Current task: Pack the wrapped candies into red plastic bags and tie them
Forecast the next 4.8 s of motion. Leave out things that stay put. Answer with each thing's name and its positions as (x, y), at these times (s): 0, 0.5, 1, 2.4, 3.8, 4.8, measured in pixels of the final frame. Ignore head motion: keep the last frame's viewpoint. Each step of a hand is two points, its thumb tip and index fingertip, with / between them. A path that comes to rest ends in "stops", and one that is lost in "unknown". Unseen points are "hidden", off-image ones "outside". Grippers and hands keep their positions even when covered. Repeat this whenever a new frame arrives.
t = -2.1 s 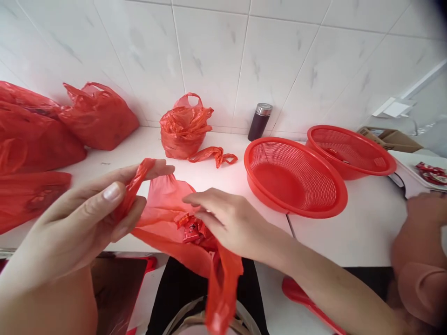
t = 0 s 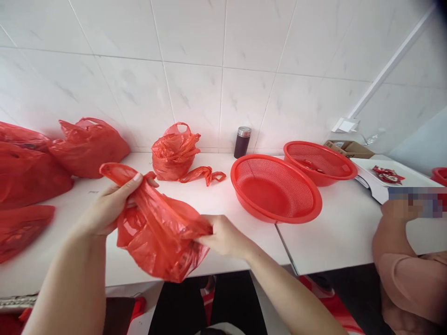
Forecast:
red plastic bag: (159, 233) (194, 221) (190, 227) (206, 209) (206, 229) (204, 236)
left hand: (151, 176)/(158, 182) (189, 185)/(172, 202) (164, 171)/(173, 164) (195, 198)/(206, 199) (184, 217)/(188, 217) (160, 225)/(162, 239)
right hand: (198, 233)/(191, 227) (221, 222)/(219, 205) (245, 175)/(240, 174) (214, 180)/(205, 175) (228, 218)/(228, 215) (236, 218)/(241, 227)

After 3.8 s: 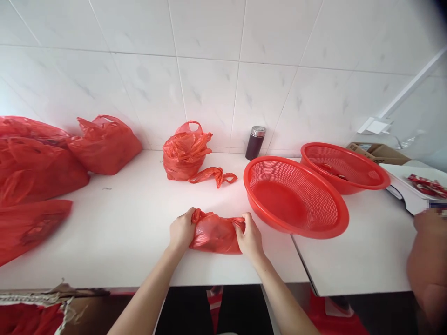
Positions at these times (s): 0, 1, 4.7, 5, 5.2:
red plastic bag: (215, 234) (213, 242) hidden hidden hidden
left hand: (193, 220)/(197, 220) (169, 229)/(170, 243) unknown
right hand: (239, 224)/(239, 221) (248, 225)/(254, 235) unknown

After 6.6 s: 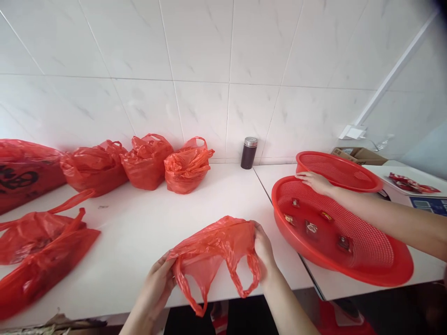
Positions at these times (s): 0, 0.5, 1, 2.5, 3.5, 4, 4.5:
red plastic bag: (213, 249) (214, 239) (214, 259) (227, 257) (223, 258) (226, 254) (229, 248)
left hand: (177, 252)/(179, 254) (215, 246)/(217, 234) (182, 243)/(186, 237) (197, 247)/(198, 246) (189, 250)/(185, 250) (194, 248)/(196, 231) (202, 248)/(202, 230)
right hand: (248, 225)/(251, 224) (238, 216)/(241, 210) (247, 245)/(234, 234) (244, 264)/(235, 257) (249, 264)/(240, 265) (286, 216)/(276, 204) unknown

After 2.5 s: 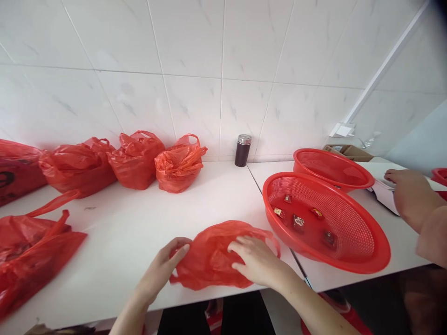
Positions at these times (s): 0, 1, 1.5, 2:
red plastic bag: (220, 255) (216, 257) (220, 253) (223, 246)
left hand: (189, 247)/(191, 245) (180, 251)/(176, 251) (186, 249)/(188, 230) (194, 248)/(194, 229)
right hand: (237, 262)/(228, 255) (242, 261)/(233, 263) (278, 213)/(268, 201) unknown

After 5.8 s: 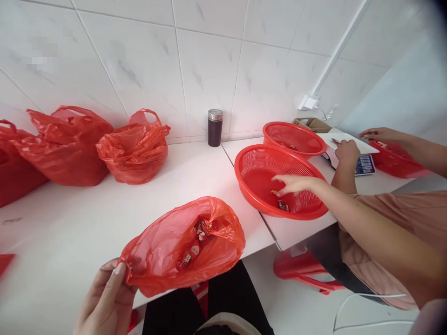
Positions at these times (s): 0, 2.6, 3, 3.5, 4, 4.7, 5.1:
red plastic bag: (185, 247) (186, 251) (187, 249) (179, 255) (177, 257) (172, 242) (160, 209)
orange-red wrapped candy: (277, 194) (252, 179) (239, 191) (219, 210) hidden hidden hidden
dark red wrapped candy: (283, 206) (252, 188) (227, 215) (216, 221) hidden hidden hidden
left hand: (125, 266)/(125, 270) (121, 277)/(123, 281) (127, 270)/(129, 274) (112, 278)/(115, 282) (104, 278)/(102, 284) unknown
right hand: (328, 139)/(338, 133) (274, 165)/(270, 166) (224, 209)/(235, 196) (206, 226)/(212, 220) (204, 220)/(208, 220) (236, 211)/(256, 218) (231, 184)/(244, 189)

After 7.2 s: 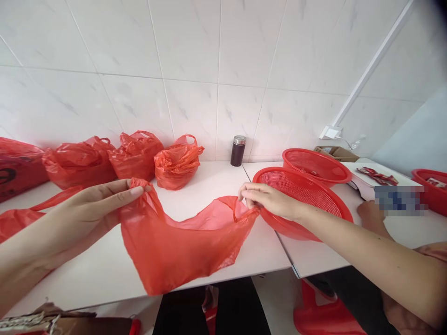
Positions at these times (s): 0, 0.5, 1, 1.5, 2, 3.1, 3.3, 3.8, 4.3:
red plastic bag: (185, 244) (191, 234) (187, 218) (188, 226) (190, 227) (188, 234) (193, 228) (200, 229) (202, 224)
right hand: (242, 197)/(243, 205) (245, 200)/(261, 205) (237, 153)/(242, 147) (194, 179)/(187, 174) (204, 189)/(195, 187) (208, 188)/(205, 199) (222, 187)/(219, 198) (209, 203)/(206, 208) (218, 203)/(218, 208)

